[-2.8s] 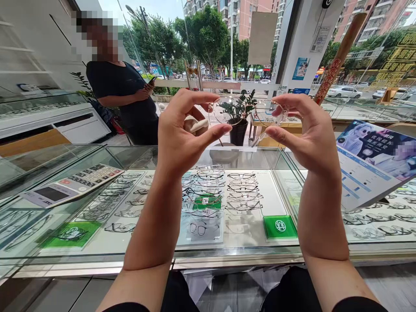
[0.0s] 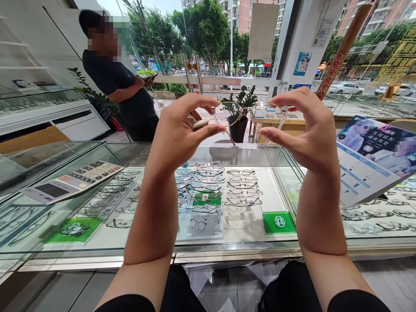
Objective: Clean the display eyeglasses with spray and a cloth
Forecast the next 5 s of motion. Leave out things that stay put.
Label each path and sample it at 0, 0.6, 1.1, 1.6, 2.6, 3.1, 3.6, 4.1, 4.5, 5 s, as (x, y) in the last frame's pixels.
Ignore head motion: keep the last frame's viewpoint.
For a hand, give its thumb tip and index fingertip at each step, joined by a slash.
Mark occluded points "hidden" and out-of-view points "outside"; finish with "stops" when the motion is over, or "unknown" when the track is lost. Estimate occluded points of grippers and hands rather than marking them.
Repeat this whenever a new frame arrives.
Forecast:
thin metal-framed eyeglasses: (247, 114) (244, 120) (242, 118) (243, 117) (249, 101) stops
beige cleaning cloth: (198, 124) (194, 123) (196, 125) (197, 125) (207, 122) stops
left hand: (228, 128)/(221, 107) (227, 129)/(218, 110) (232, 131)/(219, 110) (232, 131)/(221, 107) (239, 120)/(220, 88) (237, 118)/(221, 84) (238, 120)/(215, 88) (238, 117)/(214, 87) (239, 119)/(216, 87) (236, 121)/(214, 86)
right hand: (258, 132)/(264, 106) (254, 135)/(258, 110) (255, 134)/(255, 112) (256, 133)/(257, 109) (262, 121)/(267, 87) (254, 127)/(262, 88) (260, 119)/(262, 86) (278, 103)/(281, 81) (290, 96)/(276, 98) (285, 101)/(271, 98)

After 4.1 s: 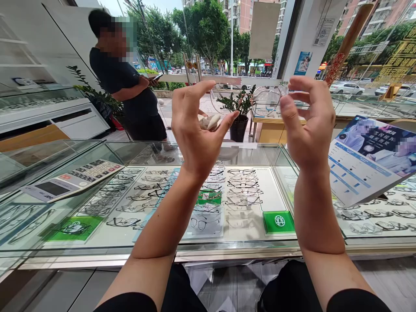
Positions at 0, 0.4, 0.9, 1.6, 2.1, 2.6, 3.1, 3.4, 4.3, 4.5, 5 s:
thin metal-framed eyeglasses: (248, 99) (251, 99) (251, 100) (252, 102) (253, 103) (250, 105) (249, 119) (249, 115) (252, 123) (252, 124) (251, 112)
beige cleaning cloth: (209, 121) (210, 123) (210, 123) (211, 124) (211, 122) (206, 121) (224, 129) (228, 129) (226, 131) stops
left hand: (241, 116)/(217, 86) (241, 118)/(219, 86) (239, 119)/(217, 85) (241, 117)/(223, 86) (242, 122)/(221, 87) (236, 122)/(219, 95) (248, 132)/(242, 101) (253, 129)/(246, 99) (256, 138)/(245, 101) (257, 139)/(247, 101) (252, 124)/(249, 123)
right hand: (281, 102)/(283, 80) (292, 95)/(278, 97) (288, 100)/(274, 97) (293, 93)/(278, 98) (299, 86)/(281, 92) (297, 91)/(291, 94) (258, 117)/(260, 121) (259, 116)/(259, 124) (258, 126)/(263, 126) (258, 126)/(262, 126) (258, 116)/(258, 117)

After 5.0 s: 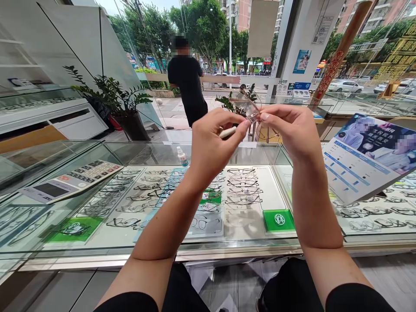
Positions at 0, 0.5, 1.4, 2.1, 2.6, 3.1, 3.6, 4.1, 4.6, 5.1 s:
thin metal-framed eyeglasses: (250, 111) (237, 109) (245, 132) (253, 151) (248, 154) (247, 156) (207, 197) (210, 199) (211, 197) (213, 189)
beige cleaning cloth: (227, 133) (222, 133) (230, 134) hidden hidden hidden hidden hidden hidden (199, 187)
left hand: (251, 123)/(249, 122) (259, 121)/(251, 129) (246, 136)/(240, 141) (246, 151)/(246, 151) (240, 162)/(243, 161) (238, 162)/(240, 160) (200, 205)/(201, 203) (201, 203)/(204, 204) (202, 202)/(205, 203) (212, 198)/(209, 199)
right hand: (257, 115)/(257, 116) (242, 123)/(244, 122) (267, 151)/(280, 158) (261, 150)/(267, 158) (265, 151)/(275, 159) (266, 152)/(274, 159) (266, 152)/(275, 158) (265, 155)/(274, 160) (263, 155)/(273, 161) (269, 149)/(276, 156)

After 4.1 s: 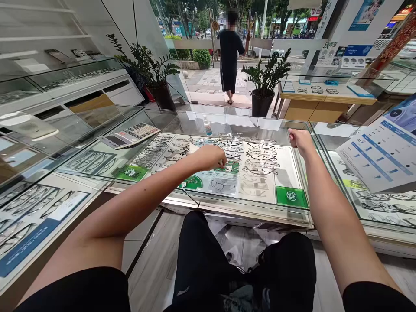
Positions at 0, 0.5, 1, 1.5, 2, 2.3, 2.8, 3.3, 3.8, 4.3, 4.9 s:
thin metal-framed eyeglasses: (227, 164) (228, 163) (231, 152) (257, 119) (255, 127) (256, 128) (255, 127) (258, 129) (258, 128) (261, 133) (258, 129)
beige cleaning cloth: hidden hidden (220, 147) (242, 138) (242, 137) (242, 138) (240, 139) (237, 141) (239, 141) (245, 140) (241, 143)
left hand: (219, 166)/(221, 168) (220, 165)/(222, 166) (230, 159)/(227, 160) (258, 121)/(251, 126) (257, 127)/(252, 131) (258, 129)/(254, 132) (257, 128)/(253, 132) (255, 130)/(252, 135) (259, 130)/(254, 134) (263, 135)/(259, 139) (258, 129)/(255, 133)
right hand: (286, 130)/(295, 136) (285, 130)/(294, 137) (292, 123)/(299, 132) (288, 119)/(294, 133) (260, 132)/(262, 137) (257, 134)/(259, 138) (263, 128)/(265, 133) (287, 118)/(284, 122) (276, 123)/(286, 118) (263, 132)/(275, 116) (272, 135)/(273, 119)

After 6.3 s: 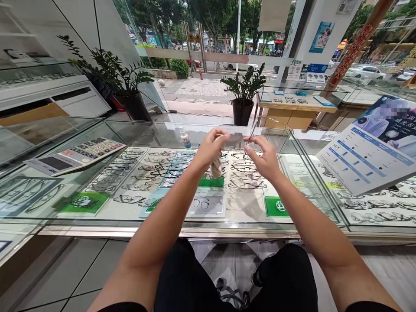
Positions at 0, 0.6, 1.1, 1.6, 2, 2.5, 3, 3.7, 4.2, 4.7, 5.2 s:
thin metal-framed eyeglasses: (248, 137) (254, 131) (255, 134) (255, 131) (257, 131) (255, 137) (243, 142) (243, 141) (254, 137) stops
beige cleaning cloth: (216, 161) (203, 159) (208, 156) stops
small spray bottle: (185, 138) (185, 138) (175, 138) (177, 125) (202, 123) (226, 140) (225, 147) (228, 146) (237, 154) (183, 128) (184, 133)
left hand: (229, 135)/(227, 137) (206, 147)/(206, 139) (201, 142)/(192, 134) (195, 133)/(185, 121) (213, 125)/(204, 104) (226, 131)/(231, 130) (228, 133)/(230, 147) (238, 138)/(232, 151) (250, 148)/(237, 157) (195, 129)/(192, 128) (191, 138)/(188, 134)
right hand: (244, 147)/(243, 144) (251, 144)/(248, 148) (251, 144)/(249, 148) (253, 143)/(250, 147) (255, 141)/(252, 145) (253, 141)/(251, 146) (243, 149)/(242, 155) (245, 147)/(242, 153) (251, 141)/(249, 146) stops

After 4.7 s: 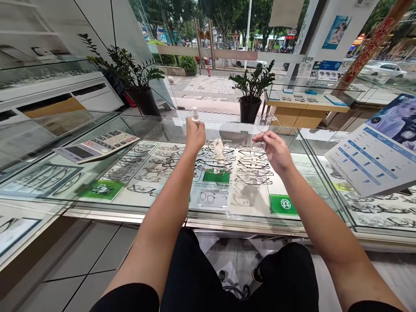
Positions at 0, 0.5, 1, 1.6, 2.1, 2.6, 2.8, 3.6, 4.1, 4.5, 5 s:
thin metal-framed eyeglasses: (262, 133) (261, 134) (262, 135) (263, 135) (263, 133) (262, 135) (262, 135) (269, 129) (258, 146) stops
beige cleaning cloth: (219, 150) (219, 150) (219, 150) (222, 151) (225, 136) (236, 145) (239, 146) (247, 147) (251, 154) (253, 156) (256, 155)
small spray bottle: (195, 121) (196, 127) (195, 132) stops
left hand: (204, 124)/(201, 123) (200, 133)/(197, 129) (198, 138)/(194, 132) (224, 141)/(216, 145) (218, 128)/(215, 128) (242, 127)/(237, 134) (244, 128)/(240, 138) (247, 130)/(242, 142) (257, 141)/(253, 152) (262, 156)/(261, 151) (265, 156)/(261, 150)
right hand: (262, 136)/(260, 140) (261, 137)/(259, 141) (260, 137)/(260, 141) (262, 136)/(261, 140) (263, 137)/(261, 140) (262, 137)/(259, 140) (262, 138)/(259, 141) (274, 131)/(270, 135) (263, 138)/(258, 140) stops

